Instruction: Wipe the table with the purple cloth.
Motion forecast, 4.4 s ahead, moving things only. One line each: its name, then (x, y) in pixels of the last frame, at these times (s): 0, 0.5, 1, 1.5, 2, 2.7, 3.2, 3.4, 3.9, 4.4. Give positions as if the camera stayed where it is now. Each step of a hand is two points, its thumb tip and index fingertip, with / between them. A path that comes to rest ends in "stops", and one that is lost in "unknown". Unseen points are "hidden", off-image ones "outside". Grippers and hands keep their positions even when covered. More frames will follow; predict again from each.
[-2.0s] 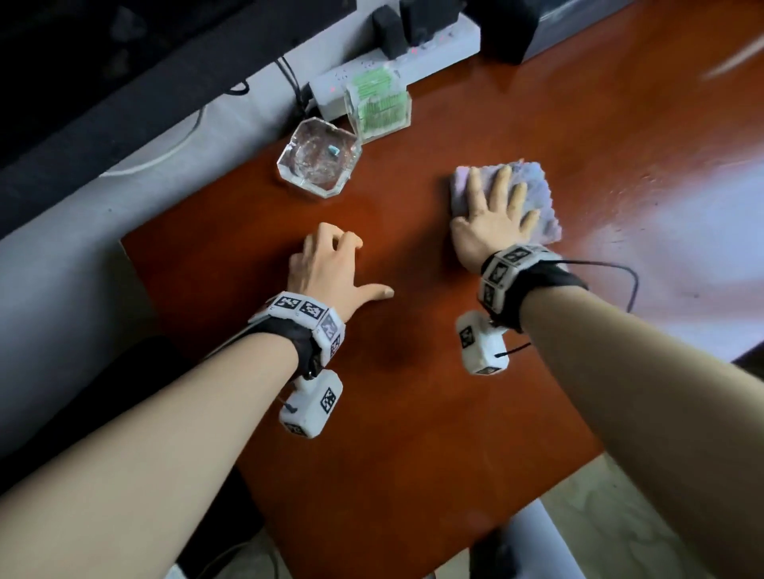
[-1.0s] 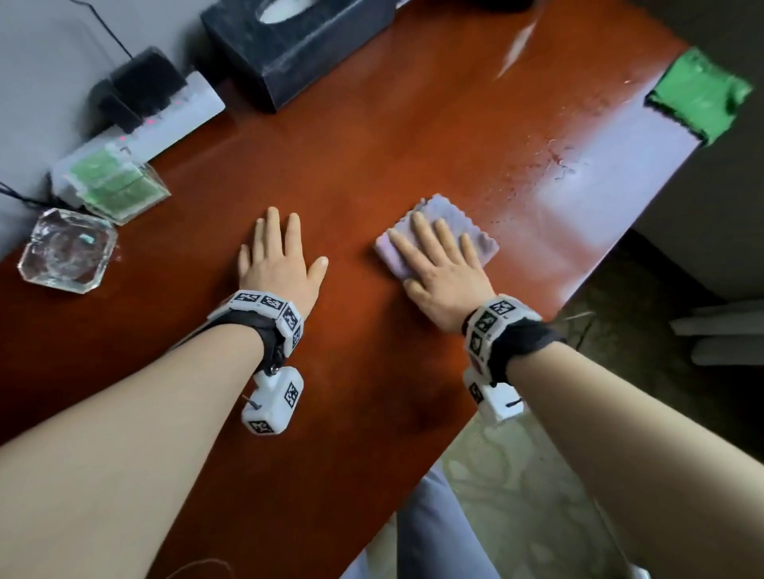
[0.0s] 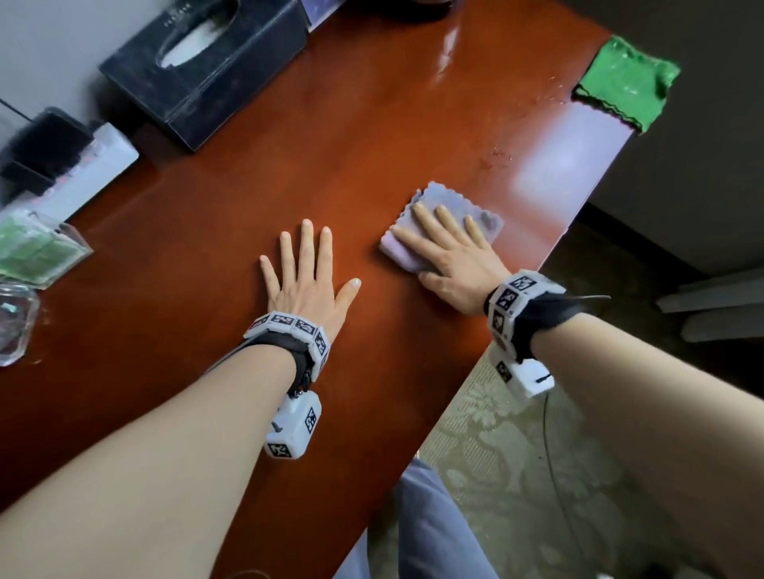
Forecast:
purple cloth: (442, 229) (466, 179) (535, 168) (490, 221) (439, 230) (263, 283) (211, 269) (180, 235) (213, 288) (259, 279)
left hand: (354, 278)/(322, 230) (367, 252)/(335, 206) (365, 253)/(335, 207) (362, 254)/(335, 209) (367, 286)/(337, 222) (263, 346)/(201, 276) (214, 349)/(134, 285) (212, 352)/(120, 290) (210, 351)/(122, 289) (217, 348)/(126, 290)
right hand: (428, 274)/(402, 223) (431, 219)/(426, 166) (501, 191)/(501, 148) (464, 262)/(450, 216) (406, 273)/(397, 224) (259, 332)/(223, 299) (216, 316)/(170, 287) (182, 280)/(137, 250) (221, 339)/(175, 306) (255, 339)/(222, 289)

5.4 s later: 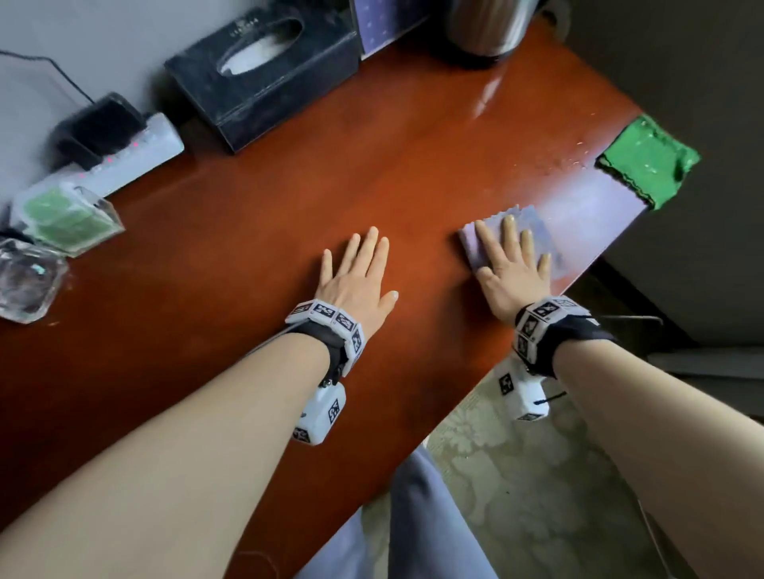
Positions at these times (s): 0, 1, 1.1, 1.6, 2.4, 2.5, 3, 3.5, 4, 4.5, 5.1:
purple cloth: (510, 245) (535, 178) (543, 145) (528, 200) (521, 170) (528, 165) (515, 181) (546, 134) (549, 127) (562, 152) (604, 121)
green cloth: (648, 160) (648, 160) (648, 160) (648, 160) (648, 160) (648, 160) (648, 160) (648, 160) (640, 156) (689, 130) (712, 176)
left hand: (393, 287)/(383, 235) (469, 218)/(455, 168) (468, 217)/(454, 168) (472, 216)/(456, 167) (480, 202)/(459, 161) (505, 186)/(496, 138) (544, 204)/(541, 158) (571, 156)/(582, 119) (575, 147)/(585, 110) (589, 171)/(596, 132) (634, 140)/(641, 105)
right hand: (480, 271)/(479, 224) (509, 211)/(501, 166) (513, 175)/(506, 132) (497, 239)/(491, 184) (492, 178)/(484, 144) (530, 154)/(523, 128) (580, 224)/(587, 184) (578, 223)/(588, 183) (621, 183)/(634, 168) (734, 113)/(733, 121) outside/(749, 159)

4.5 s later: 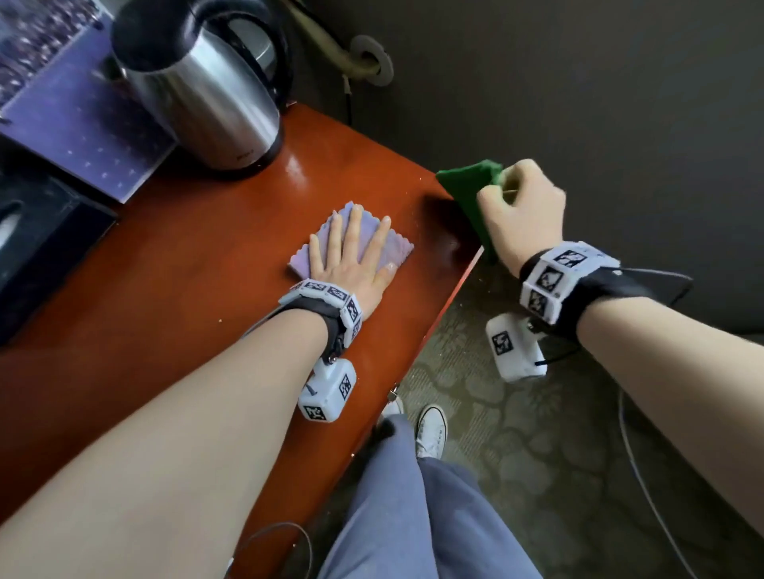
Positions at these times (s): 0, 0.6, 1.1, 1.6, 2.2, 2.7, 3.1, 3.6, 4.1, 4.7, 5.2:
purple cloth: (351, 249) (394, 198) (458, 214) (413, 252) (452, 220) (328, 189) (283, 203) (222, 229) (181, 195) (212, 283) (375, 382)
green cloth: (474, 197) (539, 223) (543, 223) (511, 212) (522, 201) (426, 216) (447, 230) (439, 234) stops
left hand: (389, 261)/(383, 216) (431, 212)/(430, 169) (489, 241)/(501, 196) (441, 276)/(450, 233) (484, 247)/(491, 207) (354, 201)/(353, 158) (313, 201)/(293, 166) (251, 227)/(228, 188) (211, 196)/(187, 158) (242, 285)/(223, 242) (413, 396)/(387, 343)
right hand: (493, 186)/(498, 192) (569, 195)/(560, 208) (570, 197)/(563, 210) (536, 186)/(533, 198) (541, 177)/(536, 187) (414, 239)/(430, 233) (383, 242)/(386, 230) (333, 253)/(333, 212) (325, 243)/(330, 204) (336, 254)/(325, 204) (373, 303)/(339, 255)

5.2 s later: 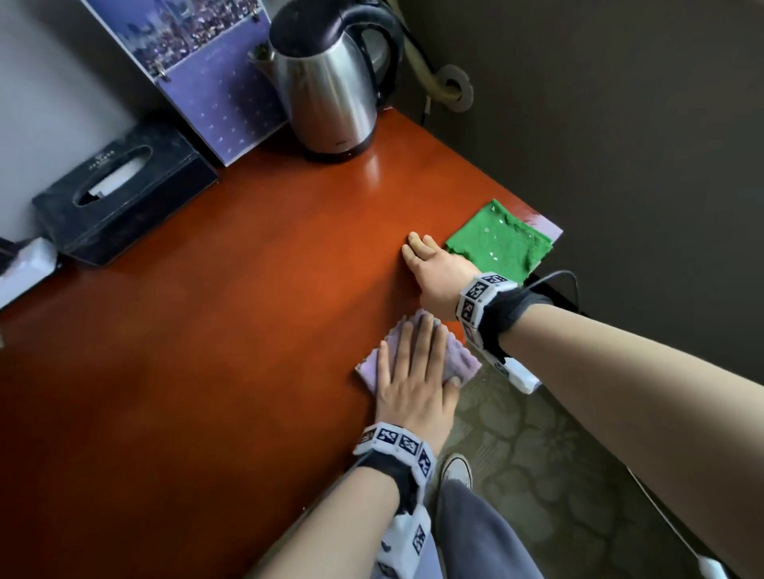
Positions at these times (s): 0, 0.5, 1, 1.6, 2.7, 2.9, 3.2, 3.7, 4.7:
purple cloth: (418, 362) (357, 321) (407, 361) (263, 386) (301, 463) (343, 416) (321, 441) outside (178, 525)
left hand: (452, 382)/(435, 329) (380, 326)/(364, 291) (442, 371)/(418, 325) (288, 385)/(271, 349) (333, 476)/(315, 428) (376, 431)/(362, 386) (343, 456)/(341, 411) outside (215, 526)/(172, 483)
right hand: (431, 289)/(407, 242) (426, 289)/(408, 240) (420, 295)/(406, 240) (432, 291)/(407, 242) (428, 299)/(409, 248) (402, 357)/(373, 317) (371, 394)/(363, 352) (280, 505)/(285, 448) (277, 507)/(280, 450)

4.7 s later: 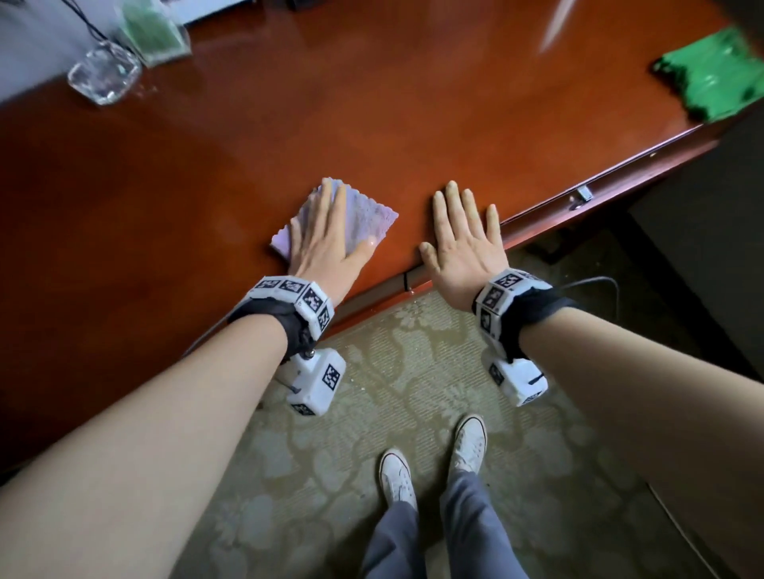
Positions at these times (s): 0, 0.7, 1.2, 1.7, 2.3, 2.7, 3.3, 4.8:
purple cloth: (334, 224) (338, 261) (337, 262) (295, 293) (301, 262) (299, 264) (284, 265) (383, 119)
left hand: (367, 237)/(340, 186) (279, 287)/(250, 251) (278, 281)/(249, 247) (237, 309)/(225, 271) (220, 316)/(201, 277) (219, 316)/(201, 277) (220, 318)/(206, 281) (313, 160)/(295, 109)
right hand: (425, 242)/(441, 195) (362, 298)/(344, 280) (378, 226)/(386, 196) (285, 327)/(277, 279) (283, 287)/(288, 240) (292, 293)/(285, 247) (279, 299)/(268, 253) (369, 155)/(368, 105)

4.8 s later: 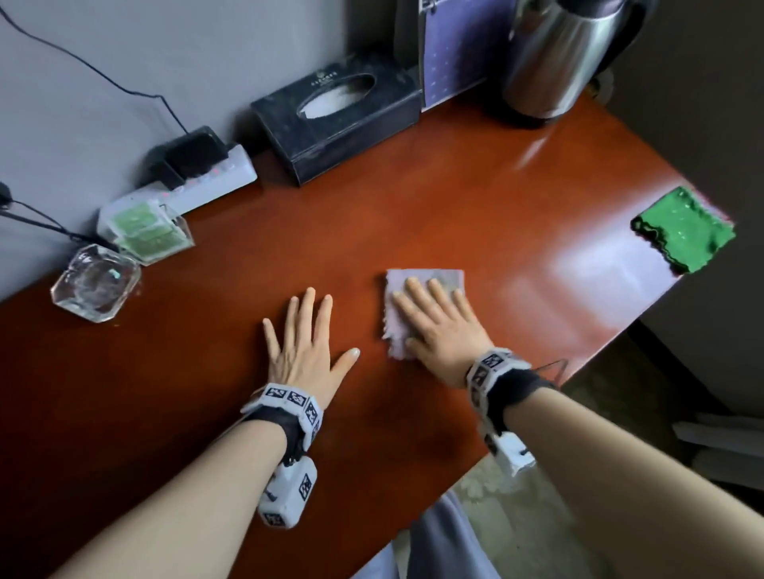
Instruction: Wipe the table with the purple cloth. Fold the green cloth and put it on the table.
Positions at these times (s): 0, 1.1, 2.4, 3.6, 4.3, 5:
purple cloth: (424, 310) (347, 274) (595, 172) (603, 165) stops
green cloth: (683, 229) (683, 229) (683, 229) (654, 232) (673, 247) (680, 179)
left hand: (355, 350)/(325, 298) (323, 330)/(271, 281) (544, 228)/(521, 205) (653, 233)/(657, 214) (701, 203)/(700, 192) outside
right hand: (411, 339)/(402, 291) (330, 304)/(319, 260) (573, 175)/(591, 145) (669, 233)/(679, 234) (722, 188)/(716, 197) outside

